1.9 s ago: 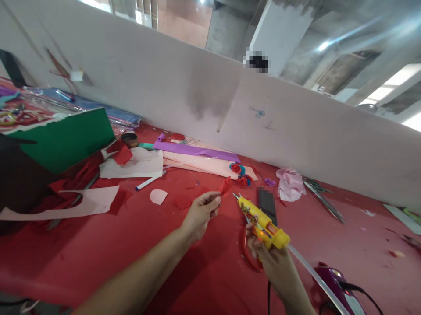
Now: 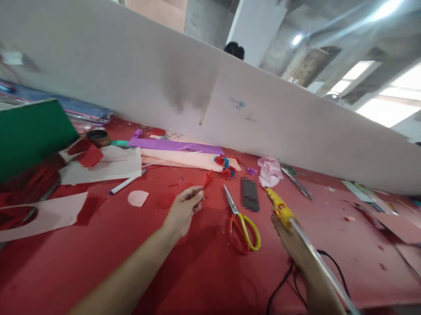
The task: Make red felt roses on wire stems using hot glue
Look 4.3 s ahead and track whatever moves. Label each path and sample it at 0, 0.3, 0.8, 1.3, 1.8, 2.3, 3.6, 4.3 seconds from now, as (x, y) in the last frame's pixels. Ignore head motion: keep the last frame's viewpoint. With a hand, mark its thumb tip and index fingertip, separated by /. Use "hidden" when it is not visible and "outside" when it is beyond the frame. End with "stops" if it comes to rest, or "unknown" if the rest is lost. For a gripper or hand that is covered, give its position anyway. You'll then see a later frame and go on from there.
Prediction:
yellow hot glue gun: (282, 209) (277, 221) (274, 223) stops
red felt rose on wire stem: (209, 179) (211, 181) (214, 184) (216, 187) (218, 189) (218, 189) (216, 190) (214, 186)
left hand: (207, 193)/(205, 190) (208, 196)/(205, 192) (213, 198)/(209, 194) (212, 197)/(210, 194) (215, 200)/(212, 196) (216, 200)/(213, 196) (214, 200)/(211, 201) (214, 197)/(210, 200)
right hand: (273, 215)/(274, 216) (276, 224)/(279, 225) (228, 197)/(225, 195) (218, 194)/(220, 190) (219, 196)/(219, 193) (217, 196)/(220, 192) (219, 200)/(220, 195) (215, 201)/(218, 195)

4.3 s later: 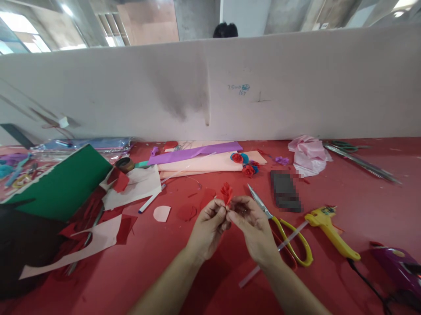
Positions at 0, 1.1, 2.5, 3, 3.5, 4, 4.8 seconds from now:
red felt rose on wire stem: (226, 194) (227, 194) (232, 194) (235, 210) (223, 224) (220, 221) (207, 200)
left hand: (228, 208)/(225, 211) (228, 208)/(228, 211) (231, 213)/(229, 202) (230, 231)/(230, 216) (220, 232)/(222, 227) (218, 233)/(218, 232) (208, 214)/(204, 214)
right hand: (231, 212)/(234, 203) (231, 209)/(230, 204) (232, 205)/(230, 207) (234, 223)/(233, 226) (225, 238)/(223, 241) (221, 236)/(218, 238) (325, 232)/(327, 228)

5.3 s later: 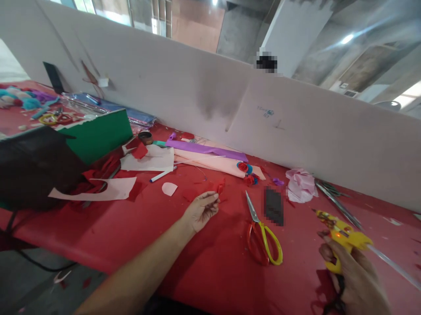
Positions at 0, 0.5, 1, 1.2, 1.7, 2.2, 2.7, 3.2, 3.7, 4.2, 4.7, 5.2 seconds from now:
yellow hot glue gun: (343, 235) (257, 225) (247, 220) (248, 221) (246, 221) (251, 224) (317, 242) (304, 243) stops
red felt rose on wire stem: (220, 188) (224, 190) (224, 191) (224, 191) (224, 191) (223, 191) (223, 187) (232, 193) (239, 206) (239, 204) (240, 207) (242, 207)
left hand: (218, 197)/(215, 195) (222, 199)/(219, 195) (222, 199)/(219, 196) (222, 200)/(220, 196) (223, 200)/(220, 197) (222, 200)/(219, 196) (219, 199)/(217, 194) (227, 205)/(224, 201) (231, 214)/(230, 210) (231, 213)/(230, 211) (232, 217)/(231, 214) (233, 217)/(232, 214)
right hand: (323, 238)/(324, 237) (245, 229)/(240, 230) (237, 224)/(234, 227) (237, 223)/(235, 229) (235, 223)/(234, 229) (240, 226)/(238, 234) (309, 242)/(313, 245) (266, 210)/(255, 210) (243, 213)/(238, 205) (237, 212)/(237, 206) (238, 216)/(239, 209) (236, 214)/(237, 204)

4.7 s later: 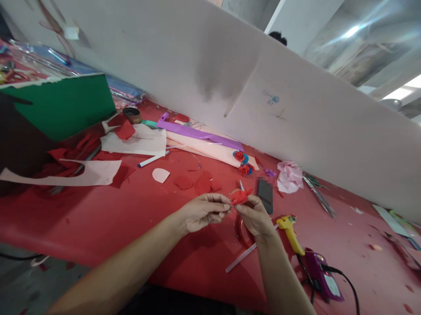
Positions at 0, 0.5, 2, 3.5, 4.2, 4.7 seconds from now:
red felt rose on wire stem: (239, 198) (241, 198) (249, 206) (224, 186) (240, 183) (241, 185)
left hand: (231, 208)/(229, 205) (232, 208)/(230, 205) (238, 216)/(234, 214) (224, 198)/(221, 192) (236, 191)/(233, 187) (230, 192)/(235, 192)
right hand: (236, 207)/(238, 200) (234, 205)/(236, 194) (240, 216)/(235, 207) (226, 197)/(226, 194) (237, 190)/(236, 188) (237, 190)/(236, 189)

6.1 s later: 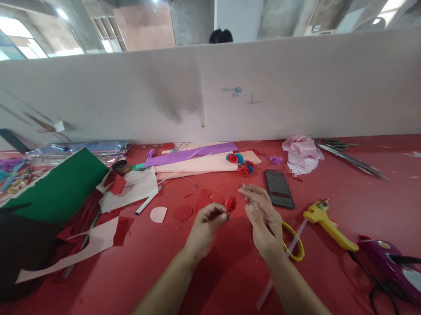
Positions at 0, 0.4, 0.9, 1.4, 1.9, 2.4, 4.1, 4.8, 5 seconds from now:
yellow hot glue gun: (324, 220) (324, 220) (324, 220) (324, 220) (324, 220) (324, 220) (344, 217) (259, 224) (258, 225)
red felt rose on wire stem: (230, 204) (232, 205) (233, 202) (231, 203) (209, 190) (192, 179) (216, 187) (222, 190) (222, 191)
left hand: (230, 216)/(227, 213) (229, 215)/(226, 212) (227, 213)/(225, 211) (227, 212)/(225, 212) (207, 201)/(204, 201) (195, 193)/(191, 200) (218, 205)/(216, 204) (222, 208)/(222, 208) (222, 209)/(222, 208)
right hand: (248, 204)/(241, 192) (243, 210)/(236, 196) (245, 208)/(239, 193) (250, 208)/(245, 192) (252, 197)/(247, 190) (223, 213)/(218, 215) (318, 217)/(318, 215) (252, 230)/(252, 226) (252, 231)/(251, 226)

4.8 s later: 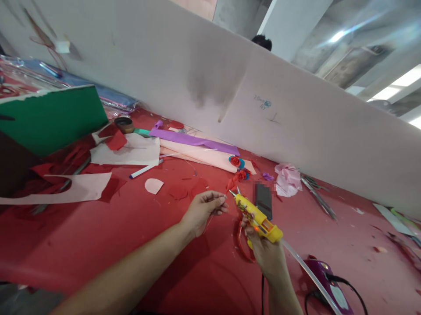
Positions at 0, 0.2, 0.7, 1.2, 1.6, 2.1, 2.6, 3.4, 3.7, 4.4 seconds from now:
left hand: (227, 198)/(224, 199) (228, 199)/(224, 199) (227, 199)/(224, 199) (225, 199)/(225, 199) (218, 199)/(223, 200) stops

